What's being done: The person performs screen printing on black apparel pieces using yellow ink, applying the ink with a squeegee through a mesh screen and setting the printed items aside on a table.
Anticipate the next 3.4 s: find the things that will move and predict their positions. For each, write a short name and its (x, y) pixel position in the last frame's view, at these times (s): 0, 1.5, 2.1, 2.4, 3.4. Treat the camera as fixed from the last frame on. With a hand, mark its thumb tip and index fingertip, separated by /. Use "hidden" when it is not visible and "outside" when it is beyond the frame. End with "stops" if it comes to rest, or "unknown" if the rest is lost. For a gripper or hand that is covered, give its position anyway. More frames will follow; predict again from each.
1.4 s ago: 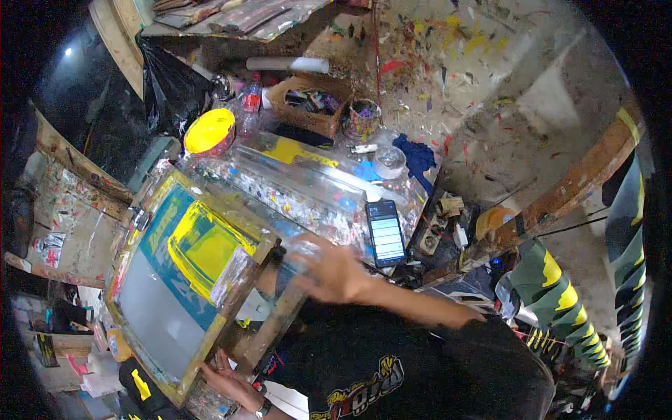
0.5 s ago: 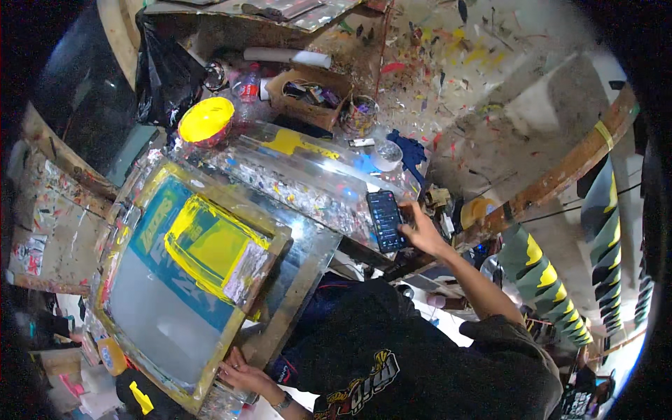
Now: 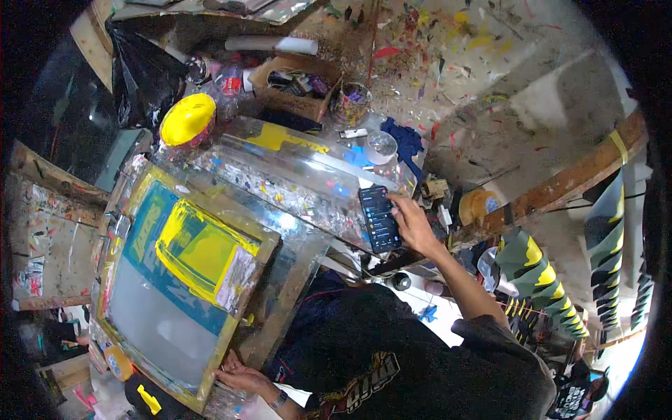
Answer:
wooden screen printing frame with teal mesh: (176, 281) (175, 287) (176, 288) (180, 286) (69, 264)
left hand: (212, 372)/(212, 358) (211, 368)/(214, 354) (211, 371)/(212, 358) (210, 378)/(205, 359) outside
right hand: (394, 210)/(389, 197) (393, 212)/(390, 195) (333, 285)/(333, 276) (242, 314)/(231, 284) (37, 144)/(38, 125)

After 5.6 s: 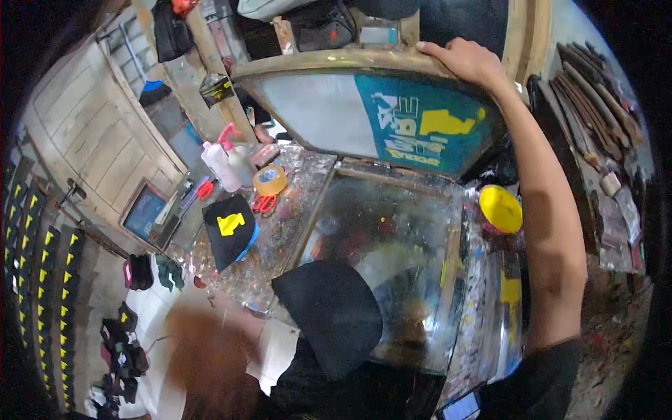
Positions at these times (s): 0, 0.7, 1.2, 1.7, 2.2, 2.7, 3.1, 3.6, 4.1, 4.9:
wooden screen printing frame with teal mesh: (373, 115) (386, 120) (396, 124) (389, 125) (392, 130) (394, 135) (381, 106) (375, 150) (377, 235) (365, 238)
black fabric cap panel: (334, 313) (339, 314) (339, 308) (419, 275) (413, 276) (419, 276) (412, 271) (409, 275) hidden hidden
left hand: (295, 246)/(300, 221) (308, 315)/(293, 308) (319, 354)/(309, 328) (381, 299)/(385, 277) (372, 301)/(377, 279) (376, 300)/(378, 279) (384, 325)/(392, 294) (386, 306)/(385, 270) (320, 288)/(320, 285) (318, 288)/(320, 289)

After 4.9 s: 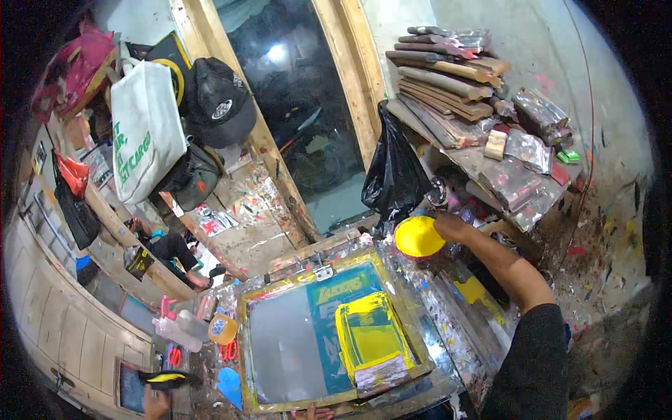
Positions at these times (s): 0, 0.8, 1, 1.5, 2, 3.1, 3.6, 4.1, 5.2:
wooden screen printing frame with teal mesh: (323, 336) (324, 335) (314, 341) (334, 326) (325, 336) (322, 337) (324, 335) (330, 334) (333, 332)
yellow ink-covered spoon: (428, 223) (435, 233) (423, 246) (448, 226) (435, 233) (425, 244) (414, 244) (438, 237) (436, 239)
right hand: (440, 231)/(442, 231) (441, 236)/(446, 237) (441, 241)/(440, 247) (443, 231)/(437, 232) (441, 235)/(445, 236) (424, 248)/(429, 251) (419, 245)/(415, 245) (441, 235)/(441, 238) (435, 248)/(436, 260)

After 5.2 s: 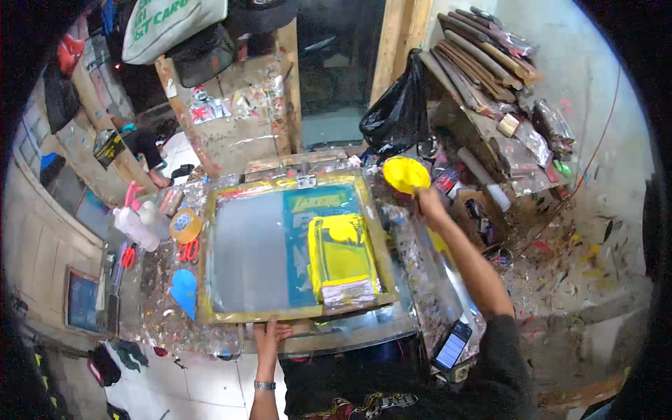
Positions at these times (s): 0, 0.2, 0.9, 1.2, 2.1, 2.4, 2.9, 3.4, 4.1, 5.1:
wooden screen printing frame with teal mesh: (292, 249) (285, 250) (286, 252) (282, 255) (283, 231) (279, 169) (272, 146) (283, 135) (268, 153) (268, 145)
small ink-stained squeegee: (348, 292) (348, 292) (328, 215) (329, 276) (337, 248) (314, 119) hidden hidden hidden hidden
left hand: (269, 317)/(274, 318) (269, 319)/(274, 323) (272, 320)/(270, 322) (270, 324)/(269, 326) (220, 303)/(233, 300) (285, 240)/(263, 235) (181, 287)/(154, 291) (329, 133)/(300, 88) (269, 274)/(258, 268) (284, 307)/(259, 299)
right hand: (409, 192)/(407, 203) (393, 198)/(401, 197) (328, 221)/(331, 213) (342, 280)/(343, 272) (329, 261)/(353, 241) (290, 121)/(338, 133) (292, 76)/(333, 80) (290, 72)/(313, 62) (300, 70)/(331, 67) (297, 66)/(328, 62)

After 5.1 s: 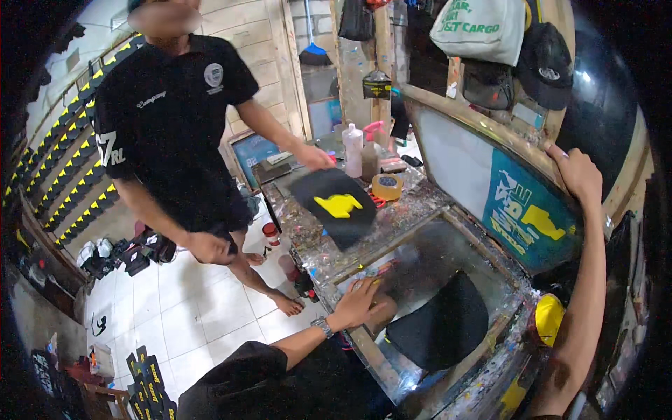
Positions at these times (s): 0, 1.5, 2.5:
wooden screen printing frame with teal mesh: (494, 189) (479, 233) (427, 280)
small ink-stained squeegee: hidden (517, 218) (467, 306)
left hand: (383, 305)/(377, 281) (412, 283)/(415, 252) (372, 310)/(370, 315)
right hand: (549, 145)/(571, 164) (511, 216)/(529, 233) (463, 312)/(473, 310)

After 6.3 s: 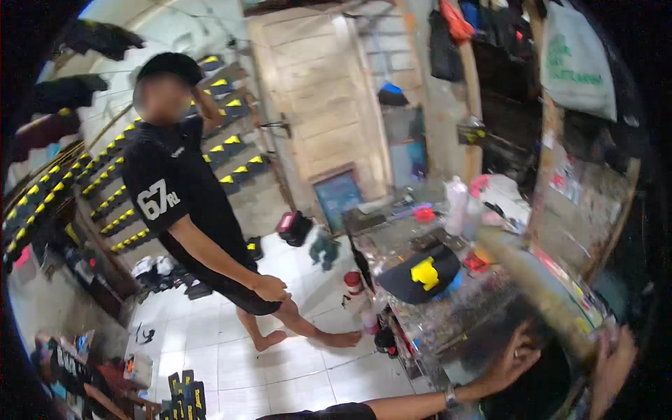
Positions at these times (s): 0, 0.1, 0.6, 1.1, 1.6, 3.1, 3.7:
wooden screen printing frame with teal mesh: hidden (537, 316) (519, 342) (520, 345) (585, 315) hidden (520, 343)
small ink-stained squeegee: hidden hidden (548, 375) (508, 410) (619, 305) hidden (512, 404)
black fabric cap panel: (536, 383) (519, 408) (532, 403) (548, 396) (565, 387) (565, 387) hidden
left hand: (528, 359)/(524, 333) (510, 365)/(506, 356) (464, 387)/(458, 382) (466, 384)/(460, 380) (545, 335)/(537, 310) (490, 416)/(516, 375) (468, 379)/(462, 383)

